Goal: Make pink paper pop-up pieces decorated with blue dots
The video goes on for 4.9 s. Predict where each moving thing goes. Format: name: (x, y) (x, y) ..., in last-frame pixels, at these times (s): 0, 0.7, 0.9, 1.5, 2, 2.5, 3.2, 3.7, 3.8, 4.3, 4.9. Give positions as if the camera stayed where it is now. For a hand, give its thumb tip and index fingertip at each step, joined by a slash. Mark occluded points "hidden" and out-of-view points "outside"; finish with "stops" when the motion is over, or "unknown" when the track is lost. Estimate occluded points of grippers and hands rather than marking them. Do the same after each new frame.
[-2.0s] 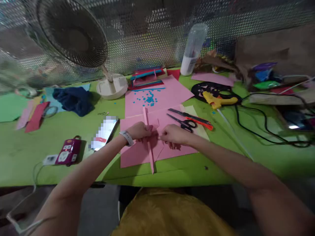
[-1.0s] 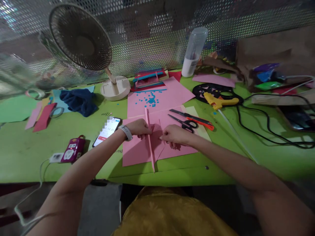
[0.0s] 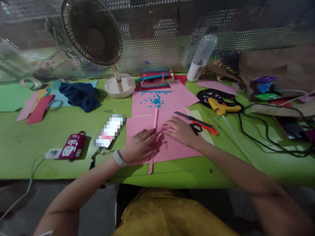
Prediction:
left hand: (158, 151)/(160, 134) (156, 151)/(159, 138) (156, 150)/(159, 138) (157, 150)/(159, 137) (161, 154)/(158, 140) (162, 153)/(157, 140) (161, 151)/(155, 143) (159, 131)/(150, 136) (159, 132)/(151, 137) (160, 134)/(152, 137) (156, 135)/(153, 137)

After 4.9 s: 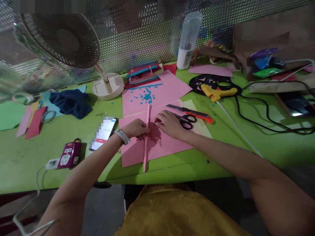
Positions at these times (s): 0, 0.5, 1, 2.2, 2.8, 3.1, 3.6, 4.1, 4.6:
folded pink paper pop-up piece: (149, 136) (149, 136) (149, 137) (140, 119) (142, 126) (144, 127) (143, 125) stops
left hand: (149, 132)/(146, 135) (150, 131)/(146, 135) (150, 128)/(144, 134) (151, 120)/(151, 118) (143, 121)/(149, 122) (146, 128)/(152, 124) (146, 126)/(151, 125) (147, 126)/(150, 125) (150, 130)/(152, 130)
right hand: (156, 123)/(156, 123) (156, 122)/(156, 123) (156, 122)/(156, 123) (144, 119)/(150, 121) (159, 135)/(146, 137) (158, 141)/(147, 143) (154, 140)/(149, 141) (155, 131)/(156, 135) (154, 129)/(158, 133)

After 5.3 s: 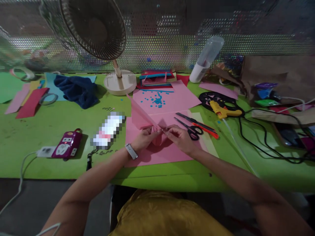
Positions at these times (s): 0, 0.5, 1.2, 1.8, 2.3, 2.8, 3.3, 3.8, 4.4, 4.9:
left hand: (162, 130)/(162, 135) (163, 130)/(165, 132) (163, 130)/(165, 131) (162, 130)/(166, 129) (163, 129)/(166, 129) (161, 127)/(165, 126) (162, 129)/(168, 127) (160, 126)/(165, 124) (159, 126)/(165, 123) (161, 130)/(166, 130)
right hand: (165, 133)/(166, 137) (164, 133)/(165, 137) (164, 133)/(166, 137) (164, 133)/(166, 137) (164, 133)/(166, 137) (168, 129)/(170, 136) (163, 136)/(164, 144) (164, 134)/(163, 139) (159, 142)/(162, 145) (163, 139)/(166, 143)

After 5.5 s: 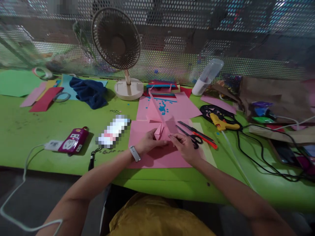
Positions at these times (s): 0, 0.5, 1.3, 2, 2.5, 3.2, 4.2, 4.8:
folded pink paper pop-up piece: (162, 125) (161, 123) (173, 117) (170, 126) (160, 126) (162, 133) stops
left hand: (171, 143)/(166, 133) (167, 143)/(162, 131) (166, 137)/(165, 132) (157, 125)/(152, 128) (159, 126)/(159, 131) (163, 134)/(159, 138) (166, 136)/(165, 138) (166, 137)/(168, 138)
right hand: (169, 138)/(171, 144) (167, 140)/(168, 142) (171, 137)/(171, 138) (185, 127)/(185, 134) unknown

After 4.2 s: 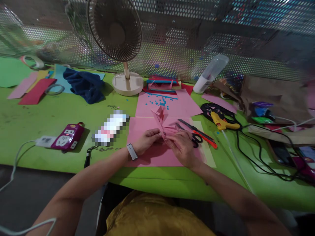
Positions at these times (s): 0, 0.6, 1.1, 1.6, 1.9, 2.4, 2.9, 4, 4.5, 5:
left hand: (166, 134)/(165, 137) (167, 135)/(168, 137) (168, 135)/(165, 139) (168, 136)/(166, 139) (168, 135)/(168, 138) (168, 135)/(169, 138) (167, 134)/(167, 137) (164, 131)/(164, 132) (163, 129)/(162, 131) (164, 131)/(165, 134)
right hand: (167, 141)/(164, 138) (168, 140)/(165, 132) (168, 140)/(167, 129) (167, 140)/(167, 131) (167, 140)/(166, 130) (167, 140)/(166, 132) (168, 140)/(167, 132) (173, 133)/(174, 143) (167, 138)/(165, 142) (170, 134)/(168, 144)

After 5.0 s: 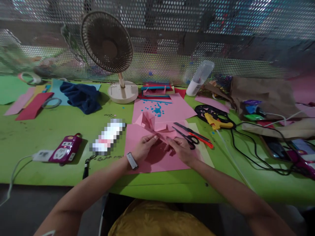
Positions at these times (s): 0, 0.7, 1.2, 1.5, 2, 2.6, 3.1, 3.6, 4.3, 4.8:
folded pink paper pop-up piece: (155, 131) (166, 138) (164, 131) (159, 130) (164, 134) (162, 143) (161, 138) (158, 137) stops
left hand: (160, 136)/(162, 139) (164, 144)/(161, 150) (162, 139)/(160, 144) (146, 124)/(153, 127) (155, 137)/(152, 139) (152, 141)/(151, 141) (150, 134)/(150, 136) (136, 116)/(136, 124) (138, 118)/(138, 128) (142, 120)/(141, 128)
right hand: (166, 138)/(165, 148) (172, 137)/(180, 147) (171, 139)/(177, 147) (176, 137)/(171, 133) (189, 136)/(193, 117) (173, 146)/(176, 147) (175, 135)/(179, 138) (185, 126)/(183, 130) (194, 140)/(197, 140) (190, 138)/(191, 138)

